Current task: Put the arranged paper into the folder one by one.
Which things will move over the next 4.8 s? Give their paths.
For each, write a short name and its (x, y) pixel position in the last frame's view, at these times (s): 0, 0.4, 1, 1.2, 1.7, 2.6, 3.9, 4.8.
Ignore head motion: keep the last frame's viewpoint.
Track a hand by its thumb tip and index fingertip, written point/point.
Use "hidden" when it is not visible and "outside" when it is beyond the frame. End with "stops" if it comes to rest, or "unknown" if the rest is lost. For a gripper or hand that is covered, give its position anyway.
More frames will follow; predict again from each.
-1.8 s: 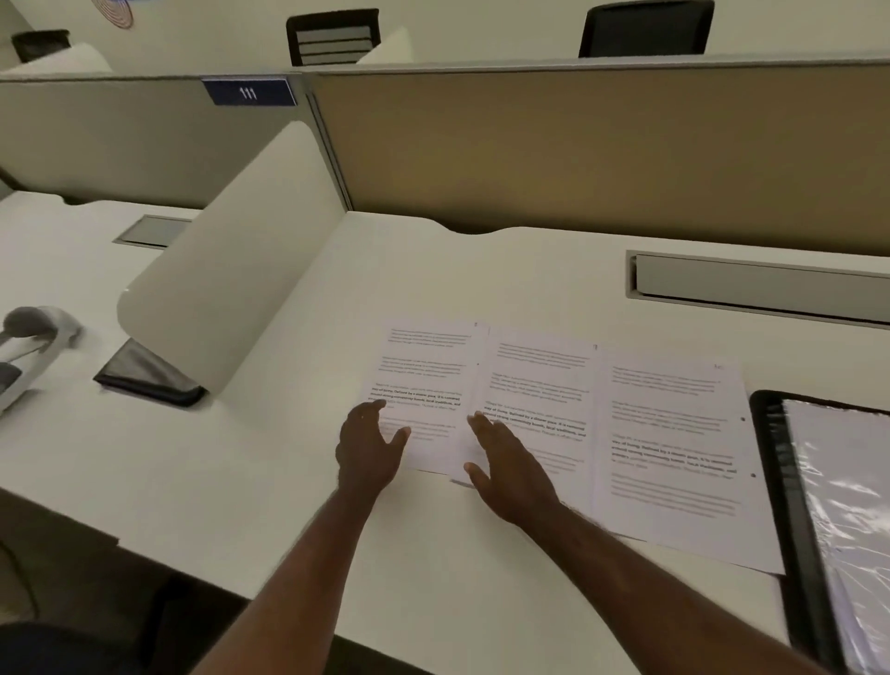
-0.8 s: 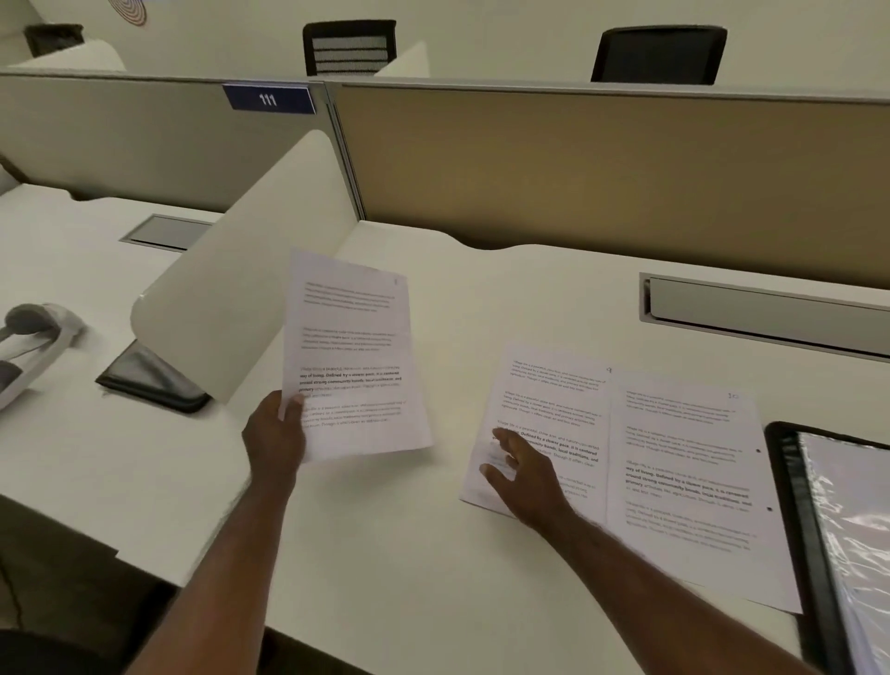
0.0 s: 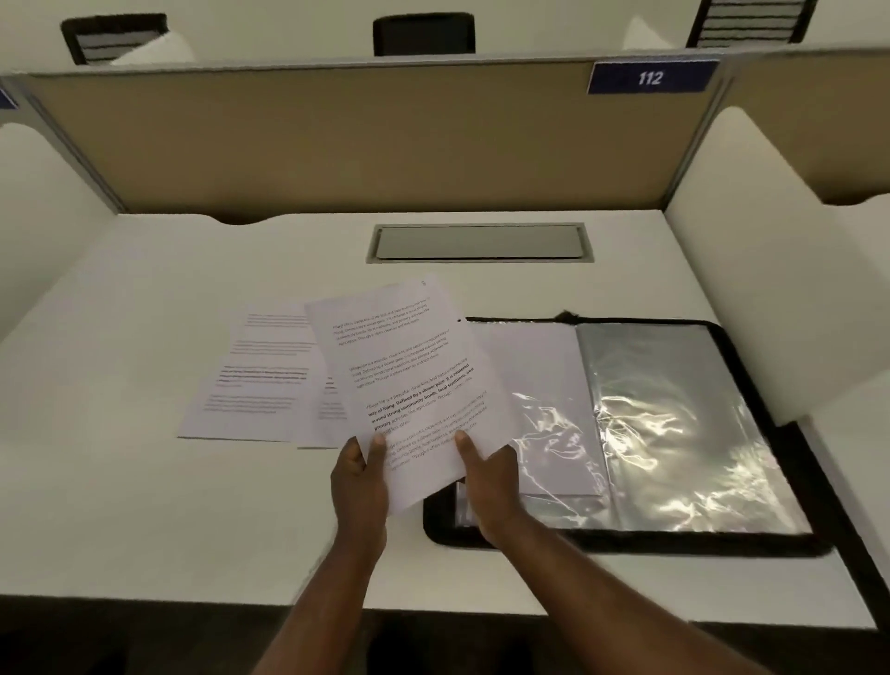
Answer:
printed paper sheet: (410, 387) (561, 418) (770, 544) (839, 590) outside outside outside (746, 673)
black folder with clear sleeves: (605, 431) (605, 431) (605, 431) (605, 431) (605, 431) (532, 410) (546, 402) (543, 398)
left hand: (388, 436)/(389, 424) (496, 450)/(510, 451) (663, 512)/(661, 483) (695, 540)/(684, 482) (704, 508)/(704, 507) (716, 472)/(716, 475) (735, 511)/(732, 496) (727, 503)/(733, 496)
right hand: (465, 436)/(476, 423) (613, 490)/(633, 471) (812, 663)/(859, 650) outside outside outside outside outside

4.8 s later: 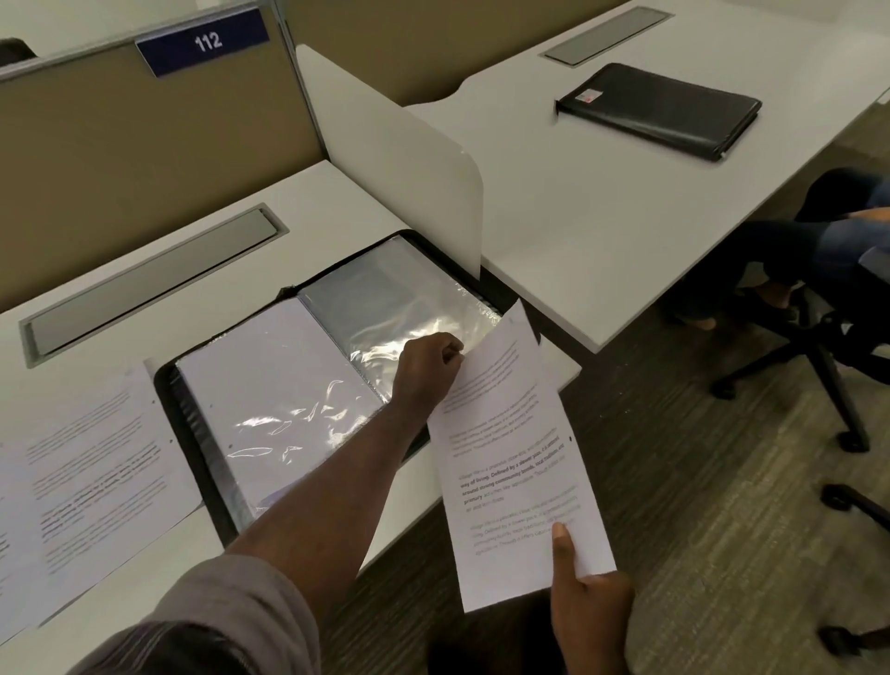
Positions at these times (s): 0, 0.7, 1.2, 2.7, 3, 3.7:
left hand: (455, 356)/(457, 348) (461, 348)/(463, 339) (460, 327)/(460, 332) (466, 343)/(467, 345) (463, 335)/(465, 340) (470, 343)/(468, 329)
right hand: (548, 532)/(560, 533) (538, 514)/(547, 507) (554, 508)/(547, 499) (621, 368)/(565, 376) (497, 347)/(493, 348) (479, 333)/(500, 317)

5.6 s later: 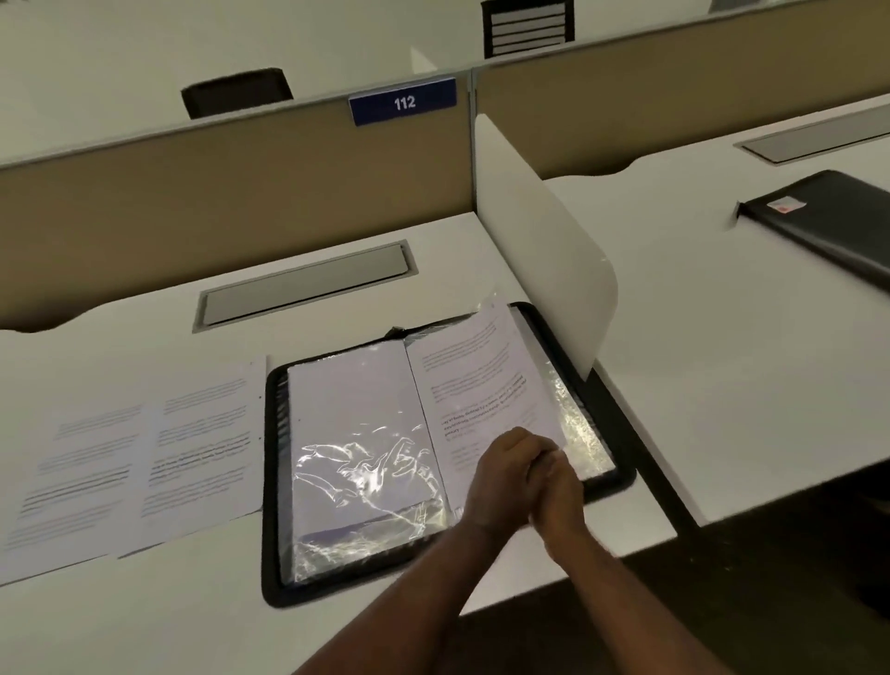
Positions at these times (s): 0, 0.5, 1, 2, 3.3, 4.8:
printed paper sheet: hidden (482, 391) (362, 416) (349, 431) stops
printed paper sheet: (76, 484) (76, 484) (76, 484) (79, 485) (141, 421) (481, 433)
black folder with clear sleeves: hidden (435, 433) (455, 426) (483, 426) (483, 426) (421, 440)

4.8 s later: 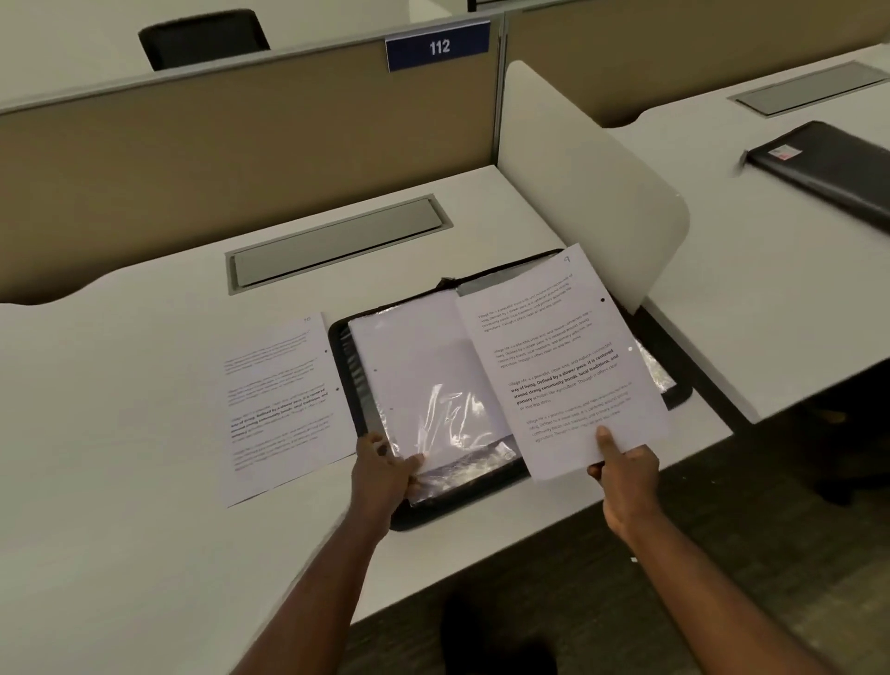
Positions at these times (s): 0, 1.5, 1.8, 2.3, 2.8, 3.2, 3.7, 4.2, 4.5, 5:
printed paper sheet: (559, 365) (858, 440) (839, 439) (851, 435) (820, 433) (803, 441) (807, 463) (801, 485) (812, 498) (806, 507)
black folder with clear sleeves: (480, 383) (515, 378) (515, 378) (511, 373) (517, 371) (510, 369) (503, 370) stops
left hand: (415, 459)/(387, 440) (643, 420)/(623, 375) (615, 397)/(615, 393) (598, 352)/(600, 357) (612, 353)/(585, 350) (599, 349)/(604, 328) (613, 351)/(603, 338) (600, 351)/(631, 343) (627, 351)/(632, 327) (623, 359)/(640, 355)
right hand: (598, 431)/(608, 421) (865, 516)/(855, 512) (834, 518)/(844, 510) (856, 511)/(831, 497) (825, 508)/(817, 499) (805, 528)/(818, 507) (798, 559)/(832, 543) (794, 590)/(827, 569) (803, 607)/(838, 588) (795, 620)/(829, 606)

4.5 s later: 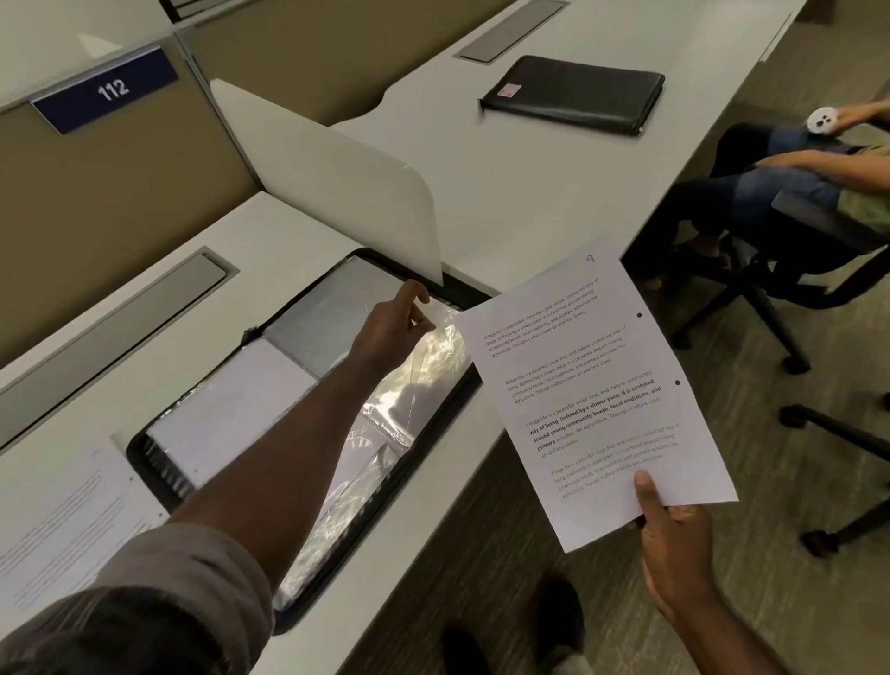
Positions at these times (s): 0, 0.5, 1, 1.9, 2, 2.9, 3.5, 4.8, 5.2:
printed paper sheet: (594, 394) (585, 406) (538, 442) (484, 458) (484, 460) (480, 473) (499, 466) (500, 450) (462, 418)
left hand: (430, 327)/(424, 303) (434, 335)/(447, 324) (455, 329)/(447, 317) (446, 320)/(445, 303) (444, 317)/(444, 301) (448, 328)/(452, 307) (450, 322)/(442, 296) (459, 336)/(449, 312) (460, 339)/(453, 316)
right hand: (640, 480)/(657, 447) (638, 496)/(654, 469) (596, 534)/(589, 540) (554, 514)/(548, 501) (551, 513)/(544, 501) (473, 367)/(475, 365) (456, 342)/(458, 330) (560, 475)/(558, 487) (522, 455)/(519, 460)

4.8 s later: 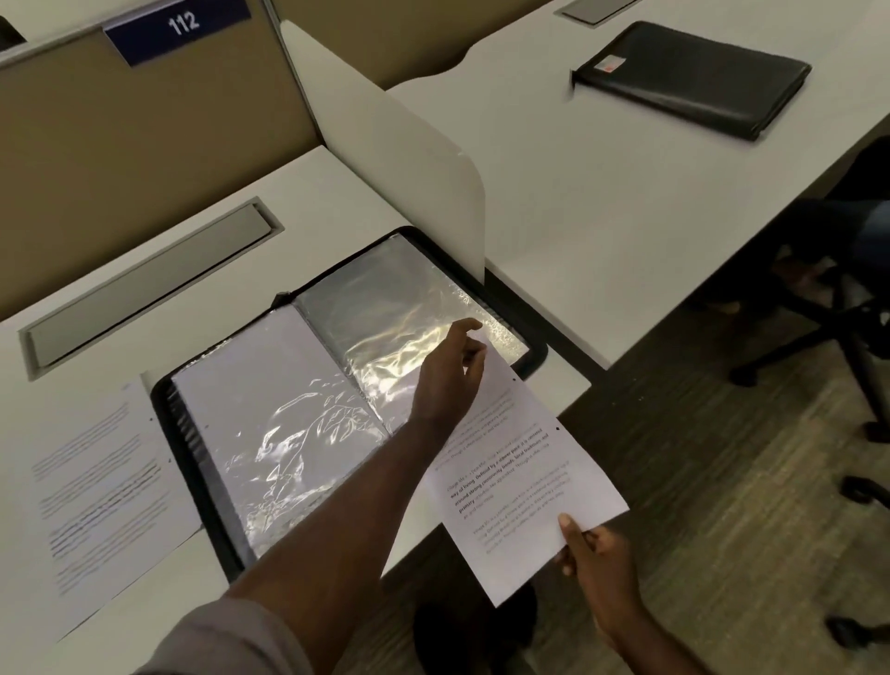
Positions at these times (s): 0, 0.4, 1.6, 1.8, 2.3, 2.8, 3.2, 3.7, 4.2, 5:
printed paper sheet: (508, 466) (474, 426) (391, 328) (383, 328) (308, 356) (274, 415) stops
printed paper sheet: (104, 501) (104, 501) (104, 501) (104, 501) (104, 501) (104, 501) (97, 494) (104, 493) (73, 456) (428, 331)
black folder with clear sleeves: (345, 383) (343, 381) (362, 389) (363, 388) (359, 378) (348, 390) stops
left hand: (483, 352)/(477, 324) (481, 358)/(479, 331) (474, 352)/(467, 325) (461, 364)/(437, 332) (225, 446)/(205, 441) (60, 552)/(21, 557) (88, 536)/(23, 545) (73, 535)/(43, 543) (12, 513)/(27, 511) (332, 393)/(337, 374)
right hand: (561, 522)/(556, 533) (524, 493)/(519, 497) (454, 359)/(452, 346) (440, 353)/(447, 358) (315, 447)/(306, 412) (155, 553)/(163, 509) (163, 509)/(170, 458) (175, 481)/(180, 460) (154, 446)/(162, 439) (490, 389)/(505, 368)

